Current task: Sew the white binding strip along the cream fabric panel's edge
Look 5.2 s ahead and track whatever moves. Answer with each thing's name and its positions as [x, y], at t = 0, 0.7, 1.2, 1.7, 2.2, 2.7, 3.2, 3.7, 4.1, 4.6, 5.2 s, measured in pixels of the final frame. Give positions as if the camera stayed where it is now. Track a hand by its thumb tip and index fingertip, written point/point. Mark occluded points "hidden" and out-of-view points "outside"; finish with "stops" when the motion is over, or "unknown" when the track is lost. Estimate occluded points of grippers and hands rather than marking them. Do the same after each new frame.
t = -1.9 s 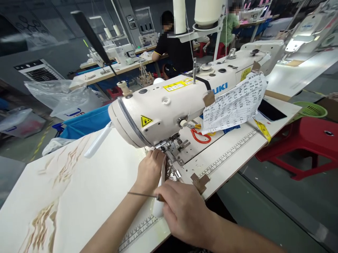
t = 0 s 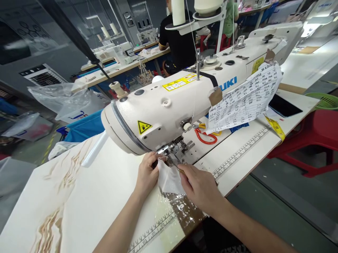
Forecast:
wooden-handled awl: [178, 169] [178, 168] [177, 167] [177, 167] [176, 167] [190, 201] [199, 206] [197, 201] [194, 193] [189, 189] [182, 180]
sheer cream fabric panel: [170, 179] [170, 179] [171, 179] [170, 179] [171, 179] [179, 204] [187, 208] [188, 204] [186, 198] [185, 190] [176, 179]
left hand: [163, 159]/[165, 161] [163, 159]/[165, 160] [164, 161]/[165, 158] [162, 159]/[163, 159] [160, 161]/[164, 161] [163, 168]/[171, 163] [169, 175]/[174, 161] [170, 177]/[172, 160] [171, 177]/[172, 161] [175, 182]/[176, 165] [168, 174]/[171, 161]
right hand: [182, 173]/[177, 168] [182, 173]/[177, 168] [182, 173]/[177, 168] [182, 173]/[177, 167] [182, 172]/[178, 167] [196, 204]/[186, 199] [208, 211]/[194, 200] [206, 205]/[192, 198] [203, 197]/[190, 190] [198, 193]/[187, 189] [189, 184]/[180, 178]

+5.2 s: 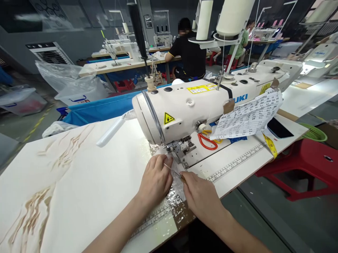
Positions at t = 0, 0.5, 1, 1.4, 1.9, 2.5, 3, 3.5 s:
wooden-handled awl: [182, 177] [186, 184] [205, 180] [205, 178] [207, 179] [190, 183] [175, 171] [175, 165]
sheer cream fabric panel: [175, 176] [175, 175] [164, 159] [161, 156] [158, 152] [154, 148] [153, 146] [152, 144]
white binding strip: hidden [183, 174] [196, 196] [195, 197] [196, 198] [182, 185] hidden hidden
left hand: [169, 169]/[173, 158] [174, 174]/[175, 162] [176, 176]/[176, 162] [177, 177]/[177, 163] [177, 177]/[177, 163] [172, 170]/[172, 158] [168, 168]/[173, 159] [165, 166]/[169, 156]
right hand: [187, 182]/[179, 176] [189, 190]/[180, 185] [202, 182]/[196, 182] [202, 182]/[196, 180] [202, 182]/[196, 177] [188, 186]/[181, 179] [175, 180]/[170, 174] [177, 179]/[170, 168]

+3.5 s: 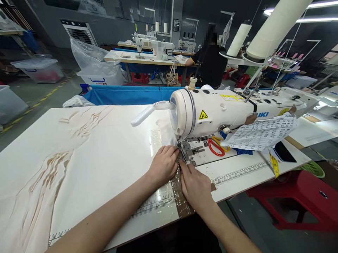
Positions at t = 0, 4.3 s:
left hand: [176, 159]/[180, 151] [175, 219]/[177, 211]
right hand: [185, 173]/[180, 162] [157, 192]/[154, 174]

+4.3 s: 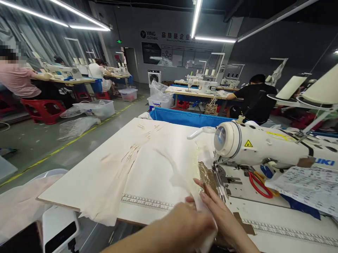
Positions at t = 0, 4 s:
sheer cream fabric panel: [191, 191] [235, 228]
left hand: [209, 227]/[209, 225] [219, 192]/[220, 183]
right hand: [199, 192]/[193, 181] [253, 249]/[240, 244]

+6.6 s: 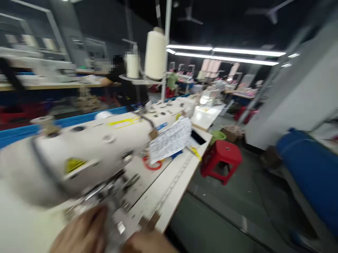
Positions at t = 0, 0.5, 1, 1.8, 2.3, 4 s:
wooden-handled awl: hidden hidden hidden [121, 210] [120, 209] [118, 220]
sheer cream fabric panel: [112, 235] [106, 236] [101, 237] [95, 227] [96, 228] [103, 237]

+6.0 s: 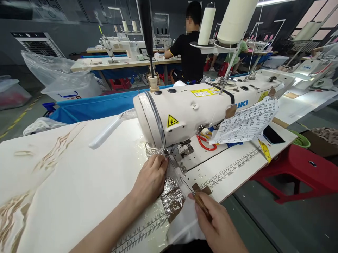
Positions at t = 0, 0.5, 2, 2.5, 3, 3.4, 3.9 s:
wooden-handled awl: [195, 195] [185, 183] hidden hidden hidden [178, 171] [180, 168]
sheer cream fabric panel: [186, 219] [178, 216] hidden hidden [175, 183] [168, 182] [168, 180]
right hand: [198, 204]/[190, 204] [184, 191]/[178, 190] unknown

